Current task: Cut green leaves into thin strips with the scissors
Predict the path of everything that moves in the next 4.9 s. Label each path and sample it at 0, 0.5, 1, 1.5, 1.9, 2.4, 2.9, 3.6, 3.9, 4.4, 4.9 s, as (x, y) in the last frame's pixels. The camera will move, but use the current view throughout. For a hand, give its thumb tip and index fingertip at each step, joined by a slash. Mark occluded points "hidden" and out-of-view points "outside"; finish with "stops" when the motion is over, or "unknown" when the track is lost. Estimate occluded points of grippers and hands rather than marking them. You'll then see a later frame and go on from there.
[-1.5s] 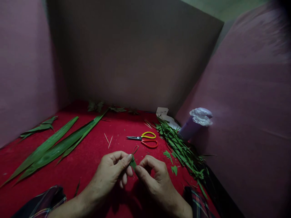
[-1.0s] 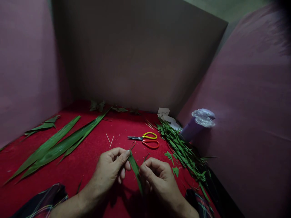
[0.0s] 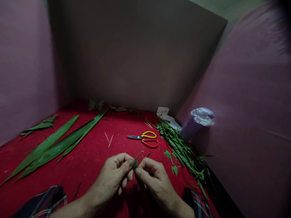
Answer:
left hand: (138, 157)/(133, 172) (138, 158)/(135, 165) (138, 158)/(137, 164) (136, 158)/(132, 168) (136, 158)/(134, 168) (138, 160)/(136, 169) (139, 161)/(137, 166) (136, 155)/(132, 165) (137, 158)/(135, 164) (137, 160)/(137, 165) (134, 154)/(133, 160)
right hand: (136, 167)/(140, 178) (136, 168)/(140, 178) (135, 168)/(140, 179) (140, 162)/(141, 176) (135, 167)/(136, 168) (135, 168)/(139, 178) (136, 167)/(141, 177) (133, 170)/(134, 178) (135, 167)/(137, 177) (136, 167)/(141, 176) (133, 173)/(136, 178)

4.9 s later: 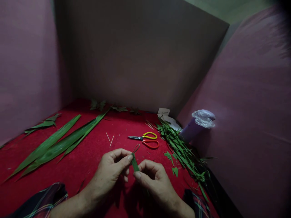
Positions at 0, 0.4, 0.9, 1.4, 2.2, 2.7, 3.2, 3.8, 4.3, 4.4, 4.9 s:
folded green leaf strip: (135, 163) (138, 164) (139, 163) (140, 163) (135, 156) (137, 157) (131, 156) (135, 168) (138, 174) (139, 176) (138, 172)
left hand: (135, 154)/(134, 160) (138, 158)/(137, 164) (137, 160)/(137, 167) (142, 167)/(140, 165) (134, 155)/(133, 160) (135, 158)/(136, 161) (131, 155)/(130, 161) (136, 170)/(130, 173) (138, 177)/(134, 180) (138, 181)/(134, 185) (137, 176)/(133, 180)
right hand: (135, 173)/(137, 178) (141, 168)/(139, 170) (142, 165)/(139, 163) (143, 164)/(139, 163) (139, 176)/(141, 156) (152, 160)/(150, 167) (171, 143)/(168, 139) (145, 166)/(135, 156) (145, 163)/(136, 154) (145, 165)/(136, 156) (152, 164)/(144, 161)

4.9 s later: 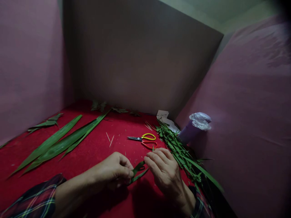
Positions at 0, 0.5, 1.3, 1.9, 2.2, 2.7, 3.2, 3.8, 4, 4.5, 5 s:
folded green leaf strip: (137, 170) (137, 168) (137, 160) (138, 161) (138, 163) (135, 155) (130, 147) (137, 159) (138, 160) (137, 160) (135, 159)
left hand: (136, 174)/(133, 178) (140, 169)/(134, 173) (139, 161)/(135, 168) (141, 162)/(138, 170) (141, 164)/(139, 172) (135, 155)/(132, 161) (130, 149)/(127, 156) (140, 159)/(135, 167) (140, 161)/(135, 168) (141, 160)/(132, 167) (140, 159)/(132, 168)
right hand: (151, 163)/(143, 160) (147, 168)/(141, 162) (146, 165)/(141, 163) (143, 158)/(147, 162) (140, 159)/(144, 164) (140, 159)/(141, 166) (145, 158)/(143, 161) (140, 158)/(141, 165) (138, 159)/(140, 167) (138, 163)/(136, 169) (138, 164)/(138, 172)

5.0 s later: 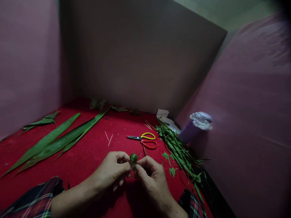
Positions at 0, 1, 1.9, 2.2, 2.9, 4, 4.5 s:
folded green leaf strip: (134, 159) (137, 161) (139, 161) (139, 162) (140, 163) (138, 160) (136, 155)
left hand: (138, 160)/(130, 168) (138, 163)/(132, 168) (138, 165)/(133, 170) (138, 167)/(134, 173) (137, 166)/(133, 173) (137, 159)/(132, 166) (136, 155)/(132, 162)
right hand: (136, 165)/(136, 172) (140, 158)/(141, 162) (144, 159)/(141, 159) (144, 158)/(142, 165) (146, 155)/(142, 157) (143, 155)/(139, 160) (134, 164)/(137, 169)

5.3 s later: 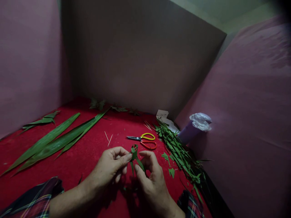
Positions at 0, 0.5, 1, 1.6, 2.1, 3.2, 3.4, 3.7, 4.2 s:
folded green leaf strip: (135, 154) (136, 156) (135, 158) (136, 162) (138, 164) (138, 161) (139, 161) (137, 160) (134, 158)
left hand: (135, 154)/(129, 161) (136, 156)/(131, 164) (136, 155)/(131, 164) (138, 158)/(131, 165) (139, 161)/(132, 167) (139, 161)/(133, 167) (139, 162)/(133, 168) (138, 161)/(134, 153) (136, 157)/(134, 151)
right hand: (136, 165)/(138, 156) (137, 166)/(132, 166) (137, 163)/(135, 164) (144, 156)/(142, 159) (145, 157)/(144, 155) (141, 158)/(138, 159) (144, 157)/(136, 161) (140, 161)/(135, 173) (136, 165)/(133, 174)

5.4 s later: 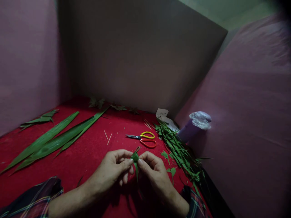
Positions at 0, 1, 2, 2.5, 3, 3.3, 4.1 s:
folded green leaf strip: (135, 158) (135, 159) (135, 164) (134, 170) (134, 170) (134, 170) (136, 165)
left hand: (138, 158)/(137, 160) (136, 157)/(131, 169) (139, 161)/(134, 166) (139, 161)/(131, 166) (139, 161)/(131, 166) (140, 160)/(132, 165) (140, 163)/(132, 168)
right hand: (138, 159)/(139, 165) (138, 162)/(141, 170) (136, 165)/(138, 175) (134, 167)/(137, 178) (135, 167)/(138, 178) (135, 166)/(137, 175) (139, 164)/(142, 172)

